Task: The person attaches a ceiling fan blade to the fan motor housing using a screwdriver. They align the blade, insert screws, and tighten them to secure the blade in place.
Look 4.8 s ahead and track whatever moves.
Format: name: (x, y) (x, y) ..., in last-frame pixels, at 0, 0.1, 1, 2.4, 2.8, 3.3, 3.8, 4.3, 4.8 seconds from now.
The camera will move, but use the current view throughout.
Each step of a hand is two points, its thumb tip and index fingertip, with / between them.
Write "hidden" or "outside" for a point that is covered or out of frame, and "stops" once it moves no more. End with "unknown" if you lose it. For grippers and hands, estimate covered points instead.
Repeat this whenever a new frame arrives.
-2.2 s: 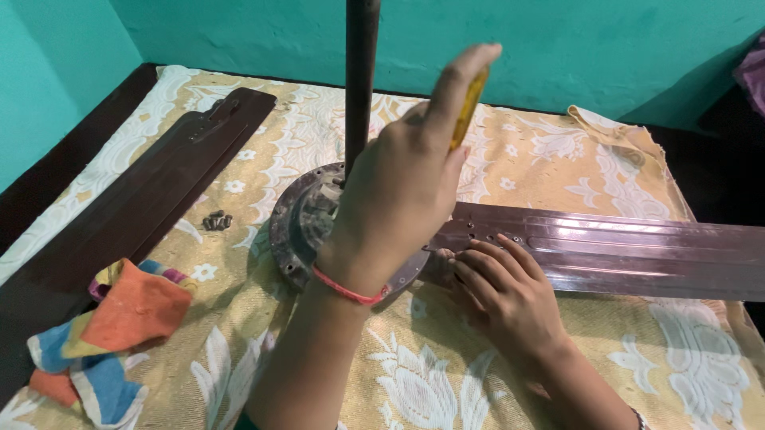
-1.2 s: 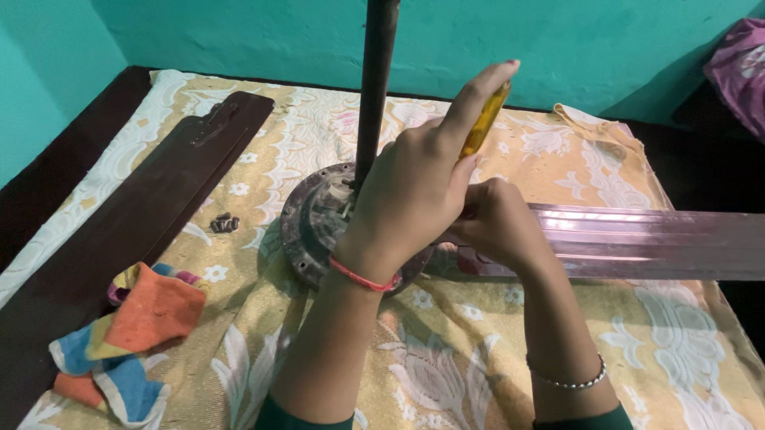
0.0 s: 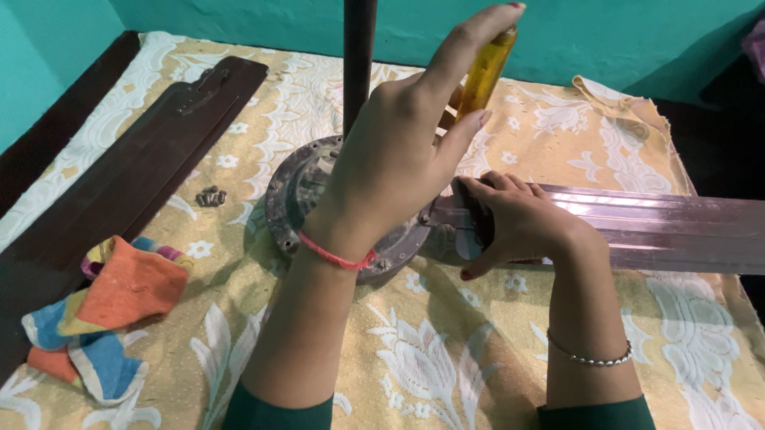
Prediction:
yellow-handled screwdriver: (477, 91) (479, 94) (468, 93) (506, 88) (497, 88) (501, 100) (493, 102) (495, 96) (490, 95)
glossy maroon fan blade: (628, 229) (625, 231) (599, 241) (632, 192) (629, 200) (631, 202) (634, 205) (630, 208) (639, 209)
left hand: (491, 113)/(495, 24) (493, 115)/(500, 23) (479, 107)/(469, 17) (512, 109)/(529, 18) (498, 103)/(527, 2) (499, 122)/(534, 18) (505, 120)/(526, 20) (495, 109)/(518, 25) (499, 120)/(497, 21)
right hand: (469, 285)/(461, 174) (469, 285)/(459, 174) (528, 254)/(494, 279) (500, 220)/(479, 224) (498, 221)/(478, 223) (495, 220)/(474, 224) stops

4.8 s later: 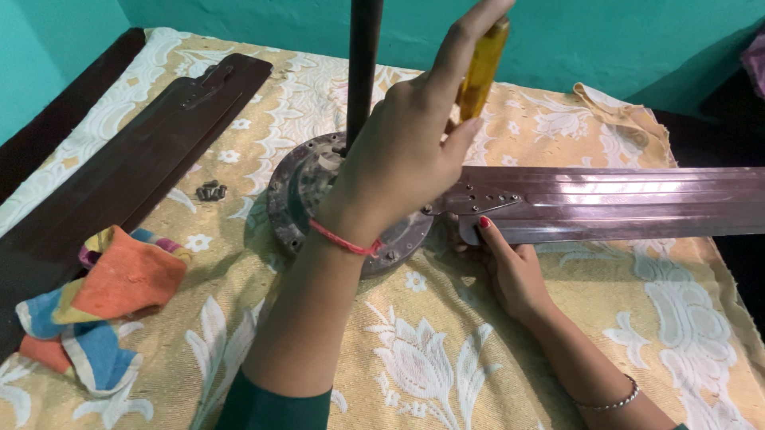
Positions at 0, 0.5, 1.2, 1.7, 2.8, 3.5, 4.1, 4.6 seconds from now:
yellow-handled screwdriver: (476, 91) (464, 88) (458, 87) (459, 86) (452, 87) (463, 91) (469, 76) (507, 91)
glossy maroon fan blade: (619, 204) (629, 206) (630, 207) (629, 208) (636, 204) (640, 205) (642, 206) (667, 207)
left hand: (486, 117)/(482, 15) (473, 109)/(477, 3) (468, 99)/outside (469, 101)/outside (459, 96)/outside (474, 102)/outside (481, 84)/outside (526, 111)/(538, 28)
right hand: (487, 223)/(465, 229) (488, 221)/(464, 227) (487, 220)/(463, 228) (486, 224)/(464, 230) (486, 224)/(462, 231) (485, 224)/(462, 231) (488, 222)/(466, 233) (527, 213)/(515, 210)

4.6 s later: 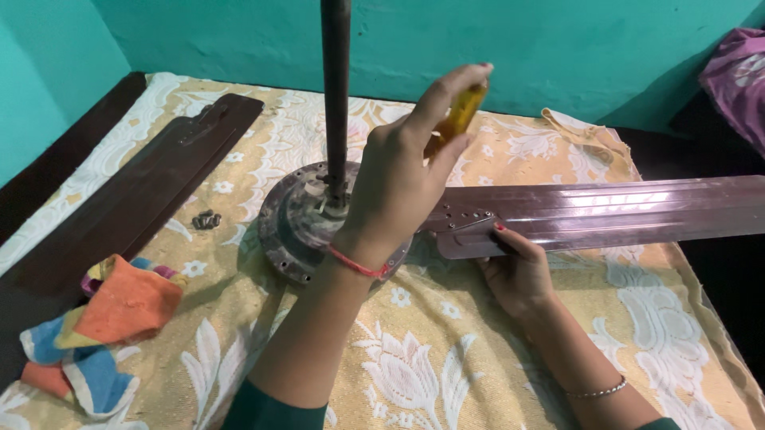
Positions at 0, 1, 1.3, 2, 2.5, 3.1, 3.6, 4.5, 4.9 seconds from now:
yellow-handled screwdriver: (458, 122) (436, 122) (408, 119) (431, 127) (430, 101) (438, 98) stops
left hand: (478, 138)/(475, 71) (467, 129)/(460, 51) (441, 106)/(412, 53) (461, 126)/(443, 66) (436, 113)/(431, 43) (447, 109)/(437, 49) (444, 113)/(439, 45) (449, 110)/(440, 50) (448, 114)/(440, 44)
right hand: (503, 228)/(492, 227) (495, 229)/(484, 233) (498, 232)/(485, 235) (497, 228)/(484, 231) (495, 226)/(482, 240) (498, 225)/(482, 232) (497, 226)/(485, 243) stops

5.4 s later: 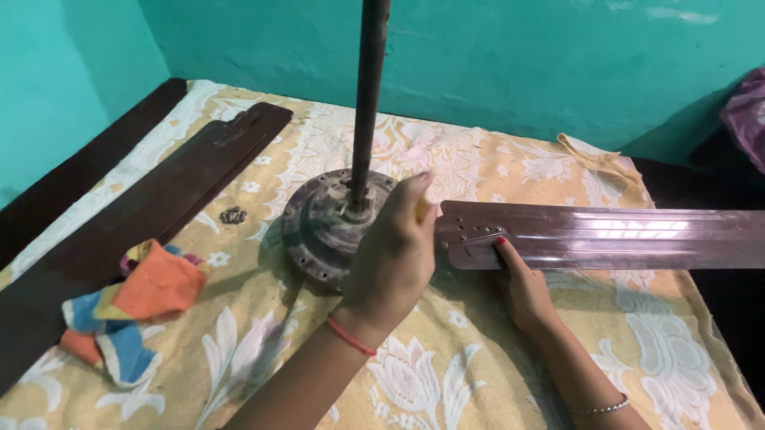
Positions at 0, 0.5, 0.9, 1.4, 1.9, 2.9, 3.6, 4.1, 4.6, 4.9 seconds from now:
yellow-handled screwdriver: (422, 210) (383, 226) (382, 229) (431, 155) (441, 130) (449, 104) (472, 135) (480, 138) (468, 126) (459, 125)
left hand: (439, 207)/(430, 169) (413, 226)/(375, 188) (411, 230)/(389, 207) (450, 169)/(439, 100) (458, 146)/(452, 74) (481, 92)/(463, 82) (499, 116)/(514, 80) (505, 115)/(511, 88) (492, 113)/(492, 82) (482, 99)/(492, 77)
right hand: (506, 242)/(489, 251) (504, 246)/(488, 264) (503, 245)/(489, 262) (504, 244)/(490, 261) (504, 240)/(491, 258) (520, 243)/(512, 242) stops

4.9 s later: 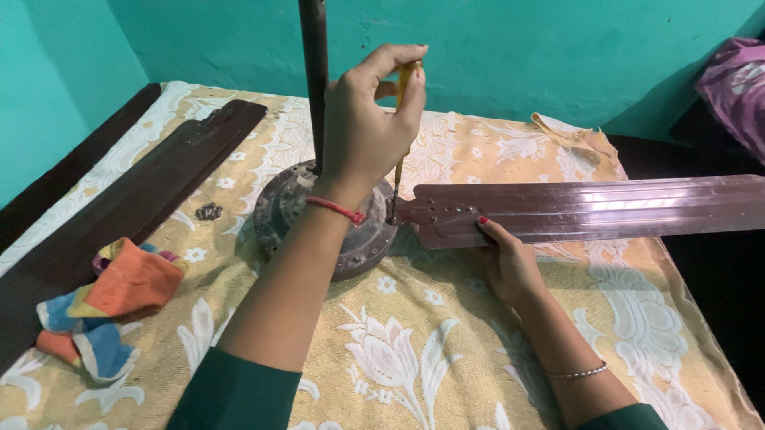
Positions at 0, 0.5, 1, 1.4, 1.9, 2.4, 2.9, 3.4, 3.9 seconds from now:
yellow-handled screwdriver: (403, 96) (411, 103) (416, 95) (413, 102) (400, 104) (402, 109) (403, 108) (403, 99) (420, 105)
left hand: (422, 67)/(429, 43) (443, 76)/(438, 52) (447, 79)/(439, 48) (439, 88)/(437, 47) (417, 81)/(422, 34) (427, 83)/(422, 58) (432, 78)/(430, 44) (431, 86)/(424, 45) (446, 97)/(443, 47)

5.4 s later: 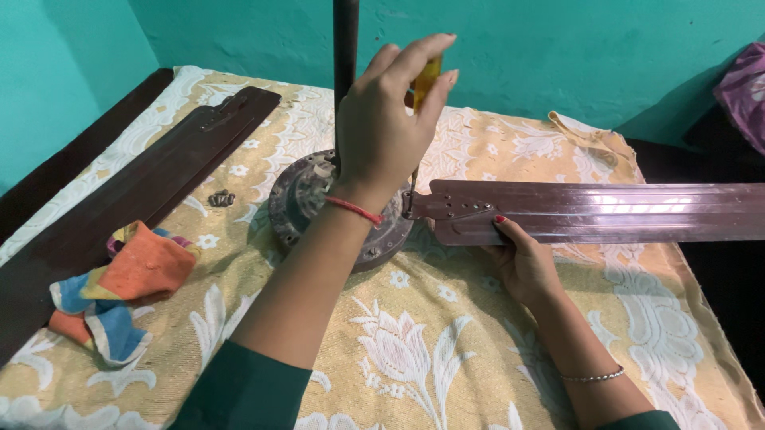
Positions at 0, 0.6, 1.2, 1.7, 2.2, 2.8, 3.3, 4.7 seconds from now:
yellow-handled screwdriver: (423, 93) (442, 95) (436, 102) (444, 95) (439, 97) (429, 92) (431, 91) (437, 99)
left hand: (450, 76)/(446, 39) (474, 81)/(471, 40) (466, 82)/(466, 41) (475, 77)/(468, 51) (467, 73)/(461, 44) (457, 52)/(464, 19) (464, 51)/(471, 26) (463, 69)/(468, 29)

